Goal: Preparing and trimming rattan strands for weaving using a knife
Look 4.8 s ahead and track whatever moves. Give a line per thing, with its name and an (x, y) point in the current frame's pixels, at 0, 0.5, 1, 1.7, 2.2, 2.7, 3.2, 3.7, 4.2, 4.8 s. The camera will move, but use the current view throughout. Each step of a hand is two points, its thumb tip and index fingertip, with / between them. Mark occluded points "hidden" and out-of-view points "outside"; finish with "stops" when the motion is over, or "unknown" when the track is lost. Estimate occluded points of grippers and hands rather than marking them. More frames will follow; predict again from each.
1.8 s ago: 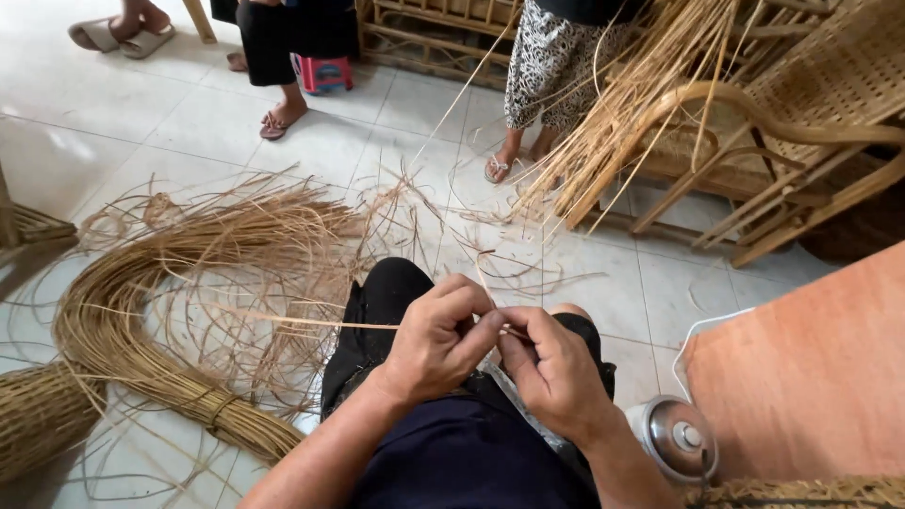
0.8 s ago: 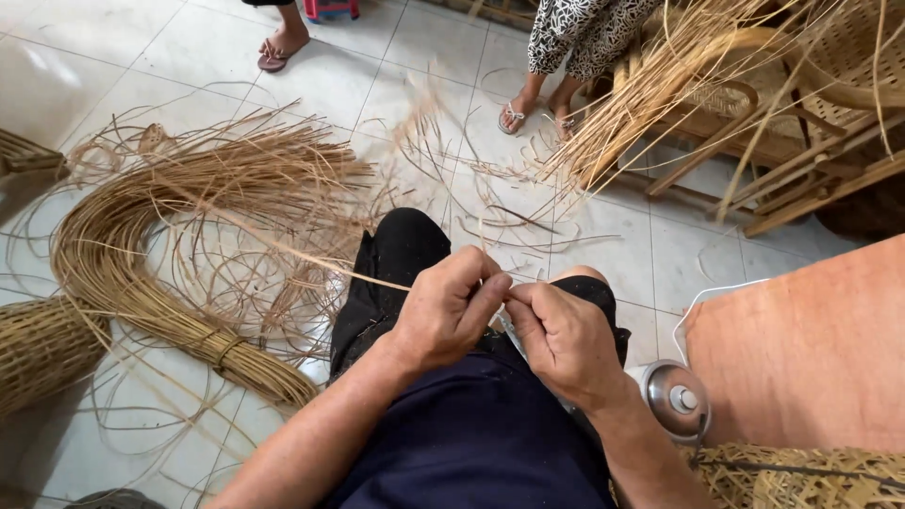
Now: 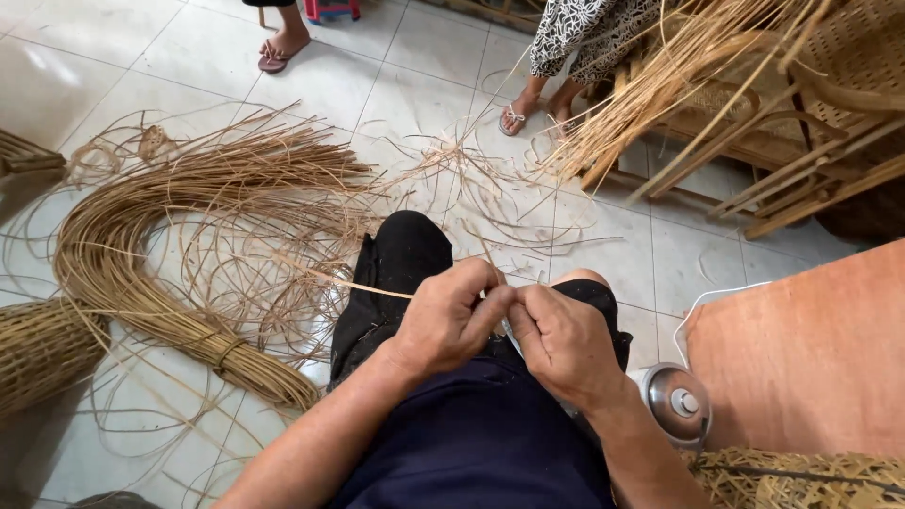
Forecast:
thin split rattan strand: (502, 294) (483, 285) (496, 286) (498, 286) (484, 286) (490, 299) (478, 293) (483, 301) (499, 317) (477, 323)
left hand: (513, 291)/(495, 300) (435, 233)/(443, 254) (498, 274)/(494, 283) (493, 276)/(478, 274) (452, 245)/(457, 262) (489, 281)/(474, 273) (455, 259)/(450, 269) (454, 265)/(441, 264) (496, 316)/(474, 321) (419, 322)/(404, 330)
right hand: (508, 302)/(504, 309) (528, 314)/(529, 311) (495, 288)/(506, 306) (502, 297)/(499, 296) (512, 300)/(511, 309) (500, 306)/(494, 303) (515, 307)/(512, 308) (518, 314)/(512, 306) (502, 325)/(502, 326) (538, 328)/(532, 331)

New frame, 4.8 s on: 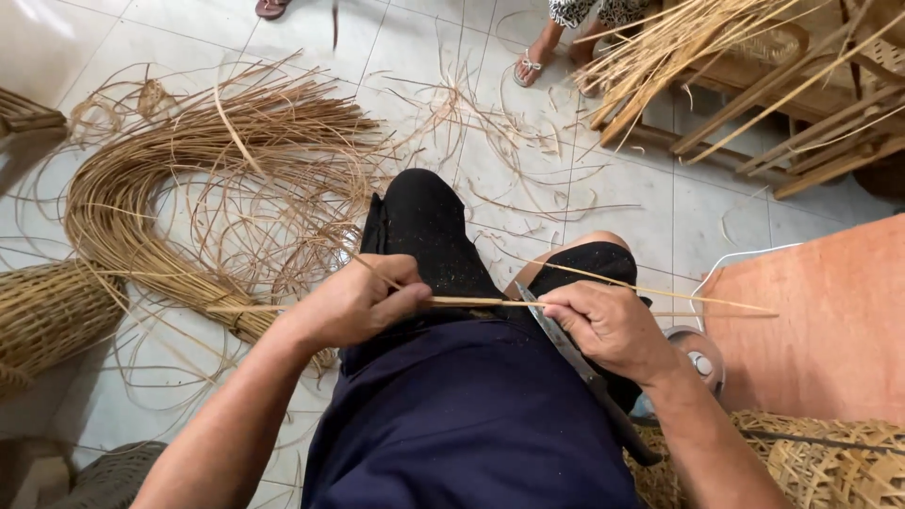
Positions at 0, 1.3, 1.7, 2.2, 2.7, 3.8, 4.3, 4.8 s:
thin split rattan strand: (484, 301) (487, 300) (488, 292) (487, 292) (473, 309) (472, 323) (486, 324) (585, 295)
left hand: (423, 300)/(408, 309) (411, 298)/(394, 316) (459, 307)/(436, 310) (440, 303)/(429, 321) (423, 310)/(399, 330) (430, 316)/(416, 339) (478, 318)/(463, 341) (304, 292)/(320, 316)
right hand: (548, 307)/(541, 310) (575, 300)/(565, 297) (511, 297)/(511, 296) (545, 301)/(541, 299) (519, 327)/(514, 290) (514, 338)/(507, 323) (494, 328)/(494, 335) (612, 312)/(603, 309)

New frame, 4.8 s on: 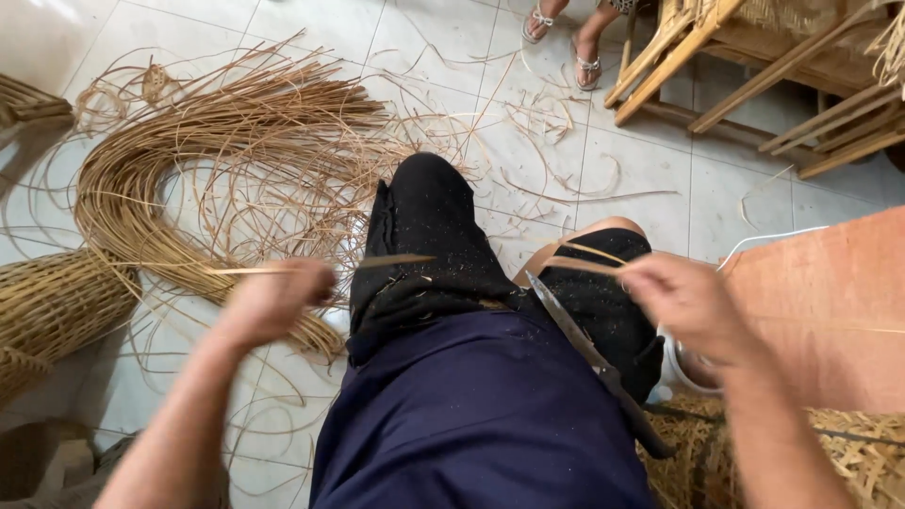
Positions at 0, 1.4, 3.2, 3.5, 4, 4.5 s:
thin split rattan strand: (608, 270) (667, 260) (721, 191) (636, 229) (558, 220) (756, 291)
left hand: (315, 268)/(332, 292) (185, 167)/(200, 157) (327, 146)/(321, 79) (608, 250)/(620, 200) (525, 119)/(544, 134) (648, 116)/(662, 83)
right hand: (636, 288)/(627, 285) (687, 280)/(662, 274) (758, 215)/(738, 212) (678, 265)/(656, 262) (565, 263)/(563, 232) (725, 286)/(721, 276)

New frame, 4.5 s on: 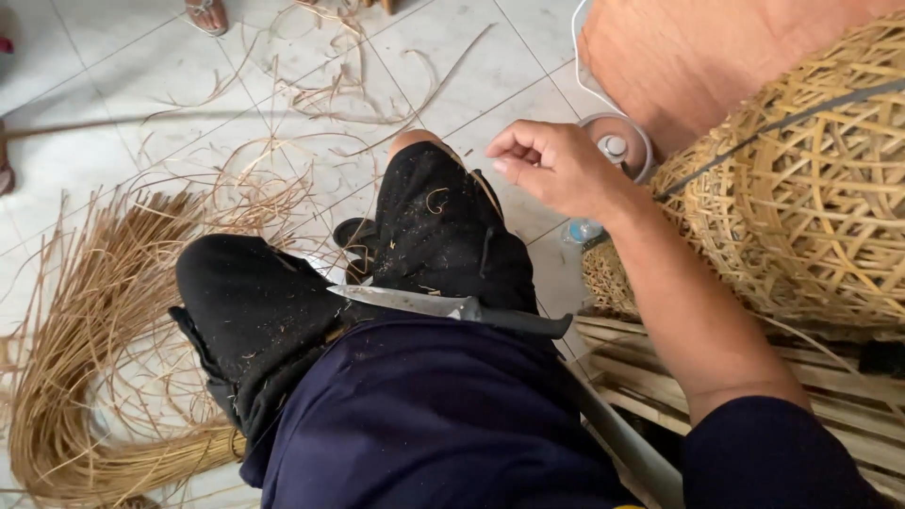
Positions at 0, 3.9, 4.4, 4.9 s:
thin split rattan strand: (488, 187) (489, 152) (483, 148) hidden
left hand: (102, 227)/(104, 159) (325, 77)/outside (209, 231)/(190, 187) (187, 351)/(178, 329)
right hand: (502, 167)/(492, 161) (565, 296)/(565, 295) (578, 363)/(580, 357) (543, 270)/(537, 270)

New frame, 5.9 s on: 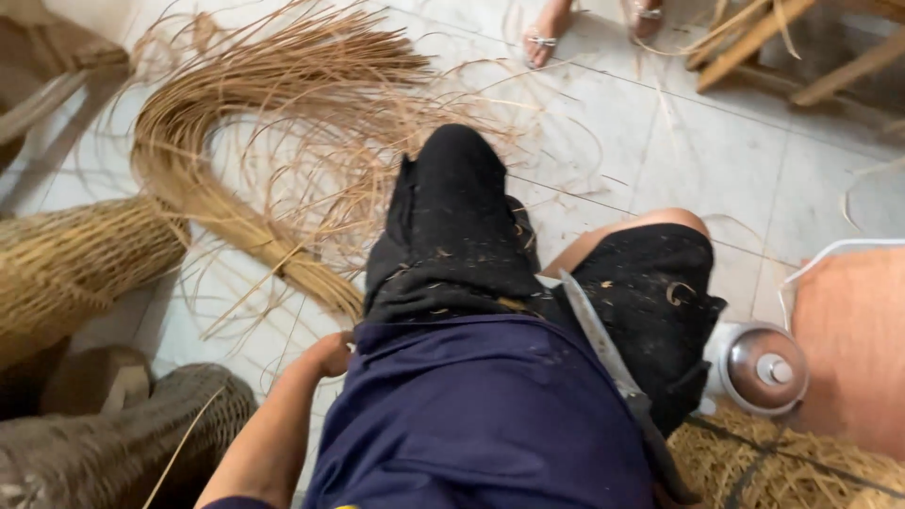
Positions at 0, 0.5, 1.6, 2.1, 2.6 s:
long rattan strand: hidden hidden hidden (322, 248) (300, 291)
tied bundle of rattan strands: (172, 127) (172, 127) (122, 137) (128, 135) (148, 148)
left hand: (359, 358)/(357, 346) (350, 309)/(326, 310) (301, 243)/(316, 261) (308, 231)/(325, 245) (309, 270)/(346, 259)
right hand: (635, 397)/(630, 386) (817, 350)/(810, 332) (325, 283)/(314, 263) (327, 250)/(341, 255) (308, 294)/(325, 294)

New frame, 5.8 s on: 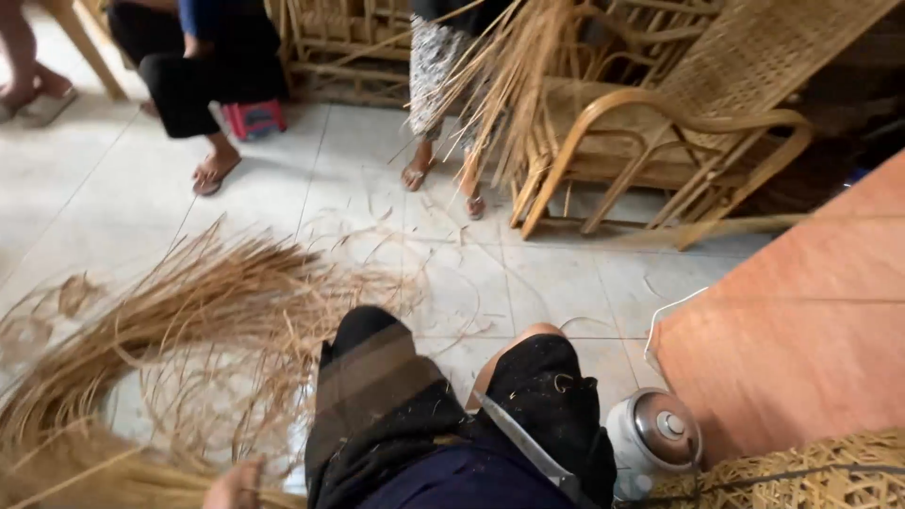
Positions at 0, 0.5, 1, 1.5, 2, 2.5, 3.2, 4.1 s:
knife with black handle: (552, 469) (552, 469) (552, 469) (552, 469) (516, 404) (525, 400) (578, 469) hidden
long rattan strand: hidden (746, 228) (630, 282) (509, 382) (438, 367) (468, 369) (452, 414) (440, 359)
left hand: (259, 456)/(261, 452) (146, 308)/(157, 344) unknown

